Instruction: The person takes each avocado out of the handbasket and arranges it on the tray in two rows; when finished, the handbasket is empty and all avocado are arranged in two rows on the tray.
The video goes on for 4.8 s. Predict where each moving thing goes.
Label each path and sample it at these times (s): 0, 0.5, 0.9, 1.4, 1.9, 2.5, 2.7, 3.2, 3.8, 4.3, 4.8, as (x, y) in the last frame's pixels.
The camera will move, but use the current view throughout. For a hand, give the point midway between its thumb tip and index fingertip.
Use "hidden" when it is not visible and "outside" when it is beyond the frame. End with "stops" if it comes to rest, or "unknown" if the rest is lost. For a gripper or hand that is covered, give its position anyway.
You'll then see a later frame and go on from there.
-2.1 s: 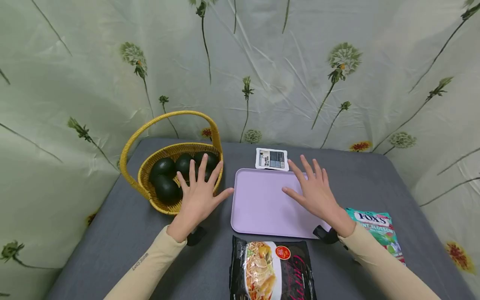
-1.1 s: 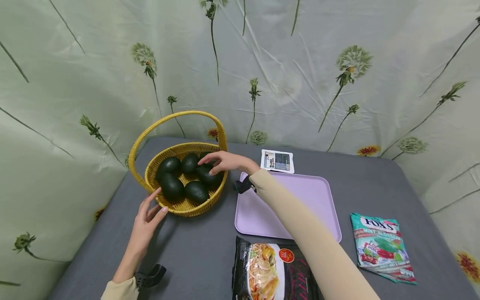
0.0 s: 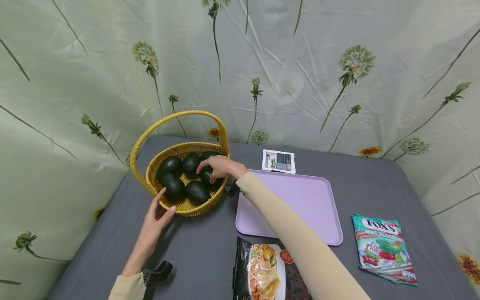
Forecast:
dark green avocado: (211, 177) (213, 166) (248, 169) (257, 183) stops
dark green avocado: (197, 193) (197, 193) (197, 193) (197, 193) (197, 193) (197, 193) (197, 193) (199, 191) (209, 176) (260, 161) (290, 176)
right hand: (201, 178) (206, 163) (244, 163) (252, 177) (254, 174) (223, 166) (201, 174) (188, 189) (203, 169) (256, 160) (285, 169)

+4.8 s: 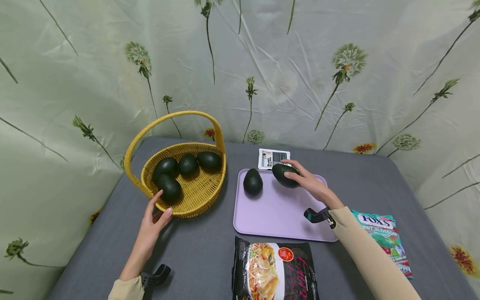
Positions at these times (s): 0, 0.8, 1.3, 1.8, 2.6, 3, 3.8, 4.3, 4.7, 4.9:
dark green avocado: (286, 175) (283, 186) stops
dark green avocado: (169, 188) (169, 188) (169, 188) (169, 188) (169, 188) (169, 188) (170, 190) (180, 184) (244, 165) (292, 166)
right hand: (281, 168) (279, 180) (281, 179) (281, 179) (279, 164) (226, 160) (160, 189) (171, 182) (241, 161) (289, 162)

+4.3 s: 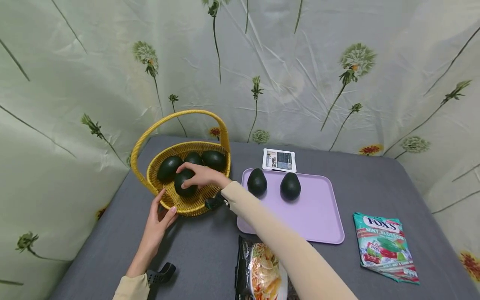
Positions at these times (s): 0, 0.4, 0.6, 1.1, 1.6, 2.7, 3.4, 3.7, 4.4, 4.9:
dark green avocado: (185, 182) (249, 165) (297, 166) (332, 186) (324, 189) (328, 188) stops
dark green avocado: (214, 160) (214, 160) (214, 160) (214, 160) (214, 160) (214, 160) (213, 160) (212, 162) (209, 164) (241, 162)
right hand: (176, 180) (245, 161) (294, 162) (331, 180) (322, 185) (248, 160) (202, 157) (201, 164) (200, 164) (236, 162)

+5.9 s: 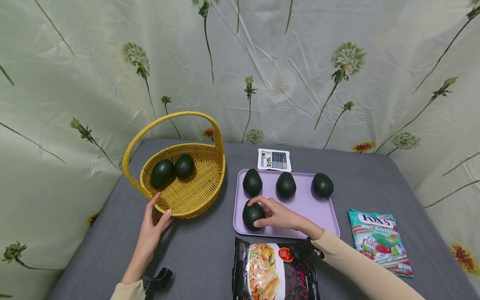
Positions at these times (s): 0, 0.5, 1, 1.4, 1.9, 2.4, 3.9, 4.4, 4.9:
dark green avocado: (185, 167) (185, 167) (185, 167) (185, 167) (184, 168) (184, 171) (263, 183) (295, 207) (296, 212)
right hand: (249, 217) (250, 210) (240, 179) (204, 159) (177, 164) (175, 168) (258, 183) (286, 209) (287, 214)

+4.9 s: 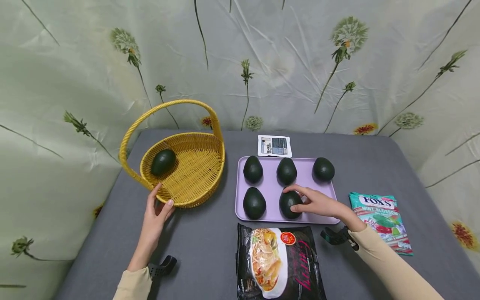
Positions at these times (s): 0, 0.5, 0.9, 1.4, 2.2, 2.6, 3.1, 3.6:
dark green avocado: (163, 163) (163, 163) (163, 163) (163, 163) (161, 166) (164, 172) (171, 176) (196, 162)
right hand: (286, 201) (289, 194) (271, 177) (206, 164) (156, 164) (155, 168) (161, 173) (183, 160)

